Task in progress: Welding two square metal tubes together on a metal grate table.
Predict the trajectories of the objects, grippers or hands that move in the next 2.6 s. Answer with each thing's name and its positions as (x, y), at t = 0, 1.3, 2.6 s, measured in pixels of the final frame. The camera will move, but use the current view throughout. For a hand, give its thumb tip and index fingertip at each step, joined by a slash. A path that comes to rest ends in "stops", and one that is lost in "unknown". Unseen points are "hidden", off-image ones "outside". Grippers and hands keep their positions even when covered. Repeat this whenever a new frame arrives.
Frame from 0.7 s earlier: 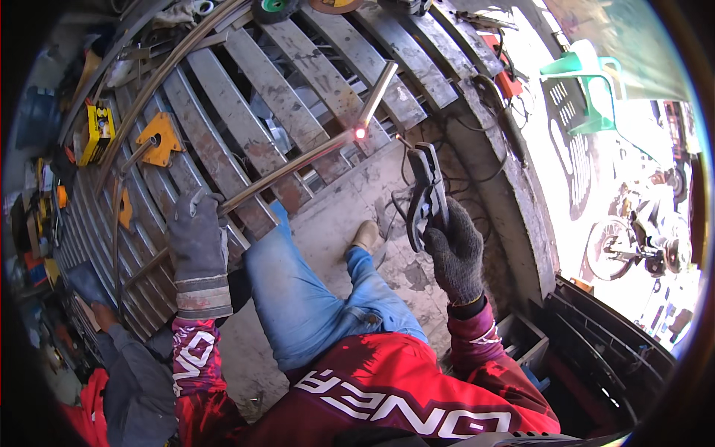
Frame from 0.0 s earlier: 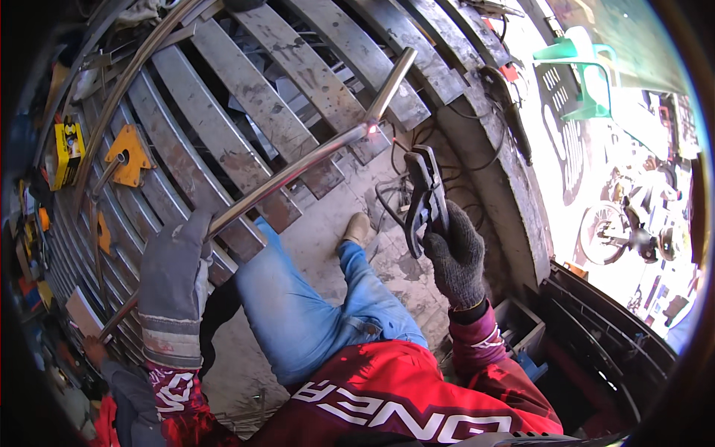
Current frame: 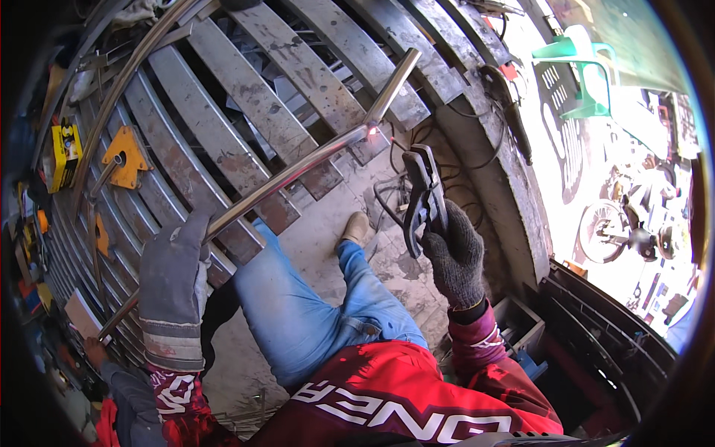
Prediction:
black welding electrode holder: (425, 197) (408, 186) (405, 186)
right hand: (424, 237)/(436, 202) (410, 225)/(423, 193) (409, 224)/(420, 189)

